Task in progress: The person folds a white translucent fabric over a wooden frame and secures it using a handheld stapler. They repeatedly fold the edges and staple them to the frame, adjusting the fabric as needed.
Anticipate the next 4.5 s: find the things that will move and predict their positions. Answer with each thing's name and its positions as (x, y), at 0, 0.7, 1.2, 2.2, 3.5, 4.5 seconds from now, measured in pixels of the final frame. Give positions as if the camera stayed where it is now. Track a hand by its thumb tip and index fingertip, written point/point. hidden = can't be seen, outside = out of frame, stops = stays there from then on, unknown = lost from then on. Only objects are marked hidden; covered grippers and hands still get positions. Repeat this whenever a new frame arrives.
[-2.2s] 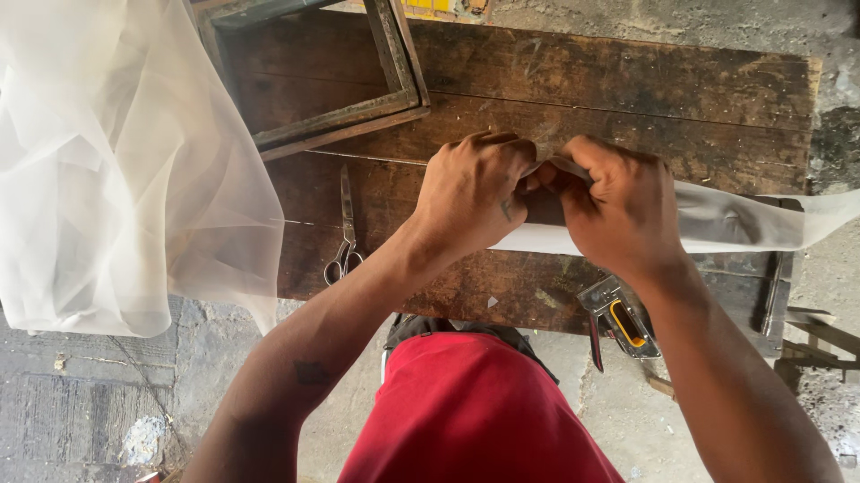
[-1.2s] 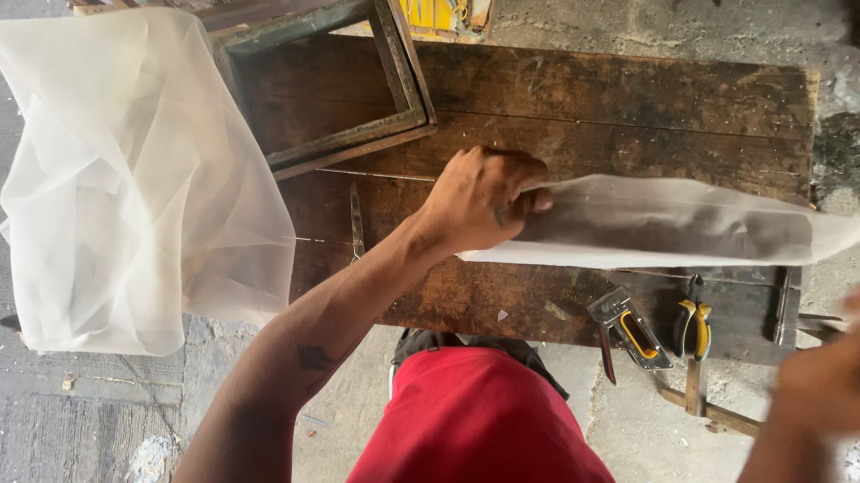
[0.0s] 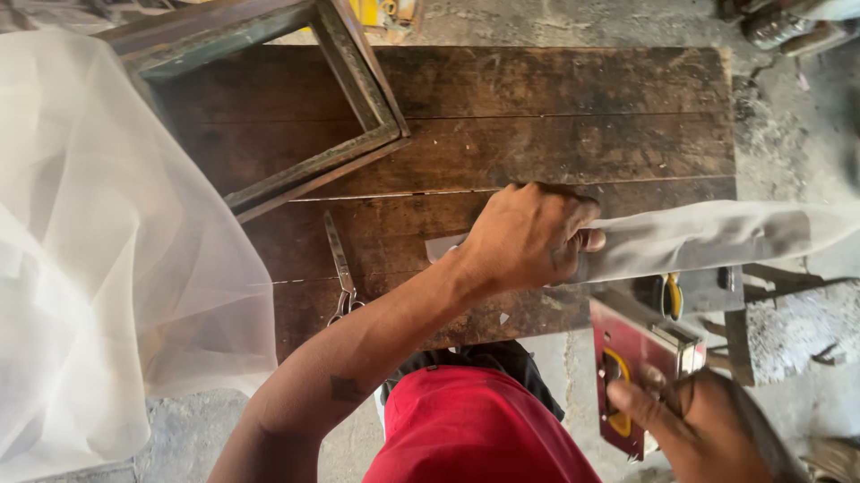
wooden frame wrapped in white mesh fabric: (645, 248) (654, 242) (643, 256) (637, 231) (589, 241) (587, 237)
red and yellow staple gun: (638, 376) (640, 340) (636, 405) (581, 308) stops
left hand: (588, 240)/(576, 231) (597, 248)/(594, 228) (590, 244)/(589, 232) (535, 230)/(494, 211) (716, 247)/(713, 213) (685, 223)/(703, 212)
right hand: (615, 386)/(635, 403) (620, 352)/(651, 388) (632, 404)/(634, 406) (671, 281)/(681, 232) (734, 237)/(727, 209) (719, 215)/(730, 195)

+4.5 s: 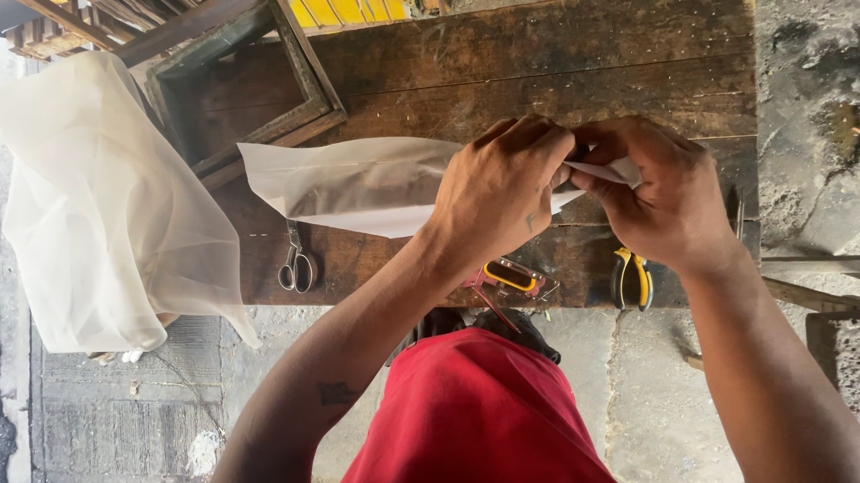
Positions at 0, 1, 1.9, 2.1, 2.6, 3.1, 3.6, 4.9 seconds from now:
wooden frame wrapped in white mesh fabric: (419, 188) (421, 184) (416, 182) (412, 182) (404, 192) (408, 195) (401, 196) (401, 193)
left hand: (545, 176)/(554, 162) (551, 164)/(554, 147) (579, 176)/(556, 138) (584, 178)/(557, 136) (580, 182)/(551, 147) (568, 156)/(549, 149) (556, 157)/(529, 145) (574, 158)/(527, 142)
right hand: (576, 165)/(581, 140) (593, 138)/(594, 143) (588, 139)/(588, 146) (590, 143)/(583, 147) (588, 144)/(588, 152) (590, 140)/(586, 149) (578, 139)/(588, 156) (538, 209)/(557, 160)

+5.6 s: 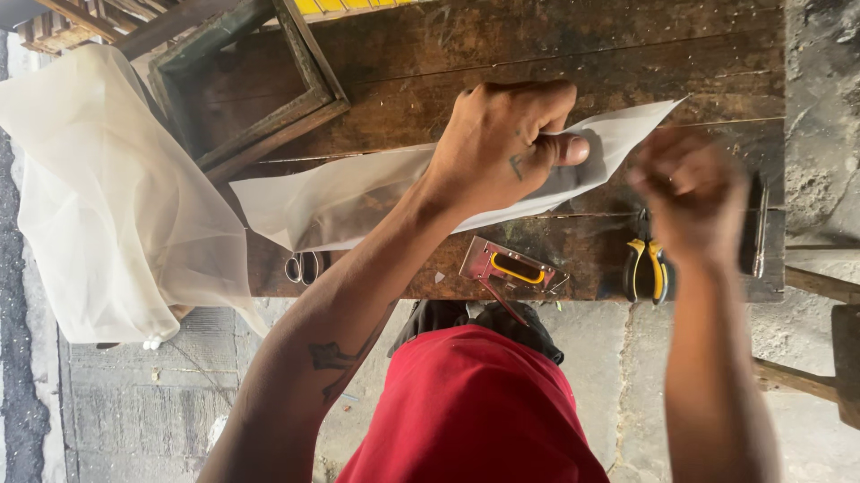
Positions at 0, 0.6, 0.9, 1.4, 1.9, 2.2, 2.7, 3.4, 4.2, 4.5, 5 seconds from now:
wooden frame wrapped in white mesh fabric: (403, 188) (405, 190) (406, 187) (414, 189) (420, 189) (422, 193) (417, 195) (395, 198) (451, 247) (446, 238) (447, 234)
left hand: (589, 149)/(536, 133) (592, 142)/(549, 131) (589, 137)/(542, 131) (605, 174)/(570, 117) (614, 177)/(585, 121) (605, 173)/(579, 139) (586, 162)/(573, 140) (616, 199)/(581, 160) (595, 186)/(542, 199) (575, 184)/(522, 191) (552, 179)/(487, 175)
right hand: (619, 167)/(642, 150) (597, 166)/(593, 143) (594, 154)/(598, 151) (591, 135)/(590, 140) (604, 135)/(606, 146) (605, 136)/(607, 151) (616, 127)/(610, 146) (605, 143)/(611, 158) (651, 239)/(656, 213) (557, 282)/(550, 270) (525, 255)/(534, 239)

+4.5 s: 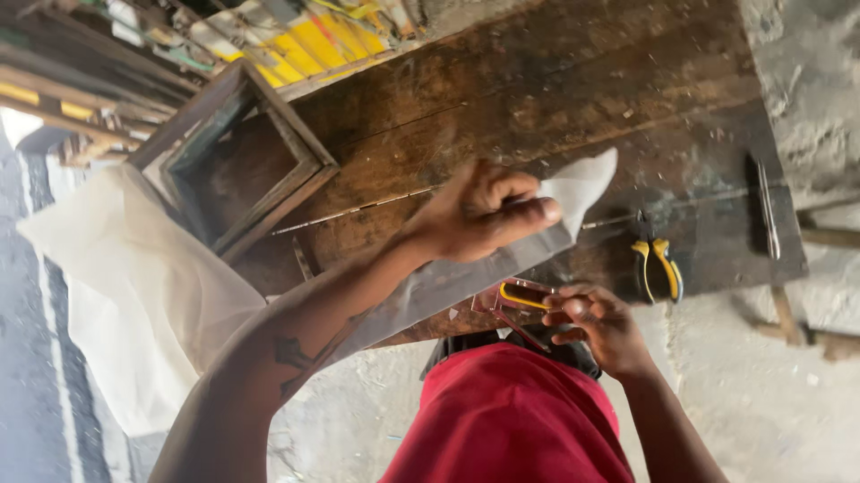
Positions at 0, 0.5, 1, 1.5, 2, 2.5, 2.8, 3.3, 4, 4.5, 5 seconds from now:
wooden frame wrapped in white mesh fabric: (441, 286) (439, 284) (442, 293) (378, 269) (395, 266) (398, 265) (400, 265) (385, 261) (419, 255) (387, 254) (441, 285)
left hand: (553, 212)/(505, 226) (529, 213)/(467, 219) (561, 220)/(511, 221) (557, 242)/(525, 200) (551, 222)/(522, 220) (537, 209)/(514, 221) (533, 201)/(518, 214) (537, 205)/(524, 182) (518, 410)/(536, 383) (568, 249)/(521, 178) (563, 252)/(523, 230)
right hand: (569, 298)/(561, 287) (531, 277)/(538, 259) (548, 244)/(536, 172) (549, 219)/(530, 193) (555, 224)/(548, 211) (551, 207)/(543, 196) (563, 187)/(546, 193) (540, 187)/(555, 185) (543, 205)/(562, 203) (550, 188)/(542, 197) (538, 202)/(543, 211)

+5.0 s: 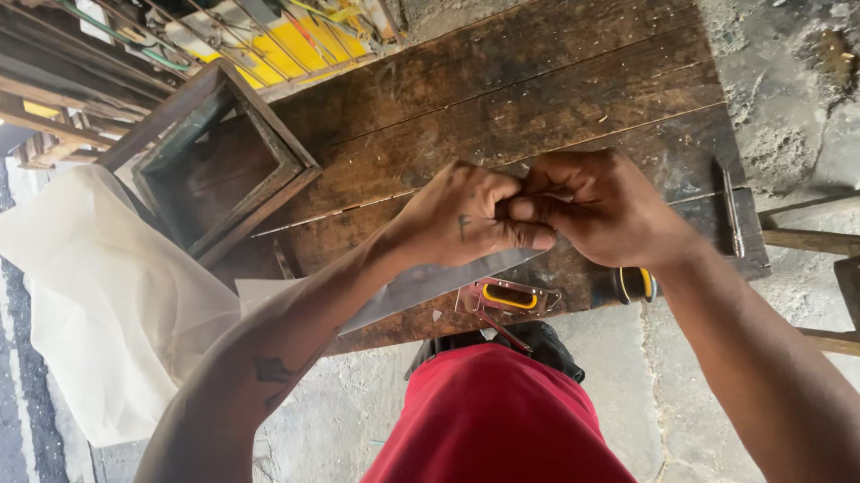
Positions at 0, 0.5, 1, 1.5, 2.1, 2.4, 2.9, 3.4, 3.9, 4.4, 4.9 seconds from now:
wooden frame wrapped in white mesh fabric: (423, 284) (424, 288) (421, 281) (408, 270) (416, 266) (407, 266) (399, 262) (408, 263) (435, 252) (442, 267) (462, 279)
red and yellow staple gun: (505, 298) (505, 298) (505, 298) (505, 298) (505, 298) (505, 298) (505, 298) (497, 296) (510, 294) (636, 303) (634, 304)
left hand: (542, 251)/(503, 230) (558, 225)/(536, 232) (555, 220)/(501, 227) (513, 219)/(456, 217) (483, 215)/(421, 204) (484, 216)/(421, 204) (481, 213)/(418, 204) (516, 205)/(459, 198) (572, 181)/(517, 188) (595, 185)/(559, 198) (615, 200)/(577, 203)
right hand: (517, 203)/(522, 211) (626, 106)/(634, 100) (607, 250)/(611, 242) (491, 343)/(503, 328) (501, 244)/(509, 250) (495, 237)/(529, 212) (496, 231)/(533, 212) (483, 310)/(487, 270) (507, 326)/(515, 318) (623, 317)/(669, 357) (618, 297)/(648, 328)

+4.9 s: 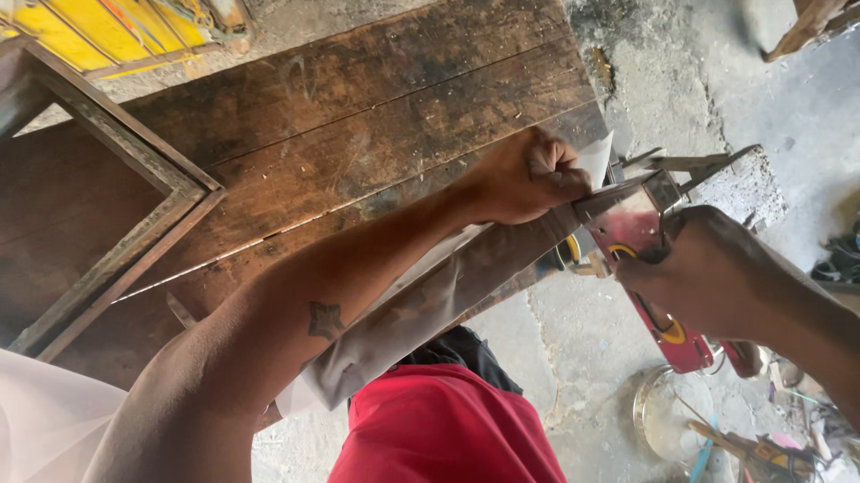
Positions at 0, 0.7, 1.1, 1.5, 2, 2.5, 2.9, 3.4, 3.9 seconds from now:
wooden frame wrapped in white mesh fabric: (450, 284) (454, 291) (450, 296) (459, 294) (465, 304) (466, 308) (462, 304) (447, 281) (436, 276)
red and yellow staple gun: (648, 268) (646, 290) (644, 283) (648, 287) (643, 304) (641, 304) (644, 306) (565, 344) (524, 308)
left hand: (588, 185)/(551, 192) (591, 190)/(570, 200) (595, 187)/(570, 198) (597, 192)/(562, 199) (602, 201)/(587, 214) (605, 199)/(575, 210) (604, 202)/(578, 213) (577, 198)/(543, 210) (574, 205)/(518, 212)
right hand: (618, 266)/(646, 285) (624, 297)/(658, 313) (628, 298)/(640, 290) (621, 283)/(662, 320) (624, 314)/(673, 334) (624, 311)/(644, 316) (638, 311)/(645, 316) (554, 340)/(554, 341) (505, 313)/(516, 310)

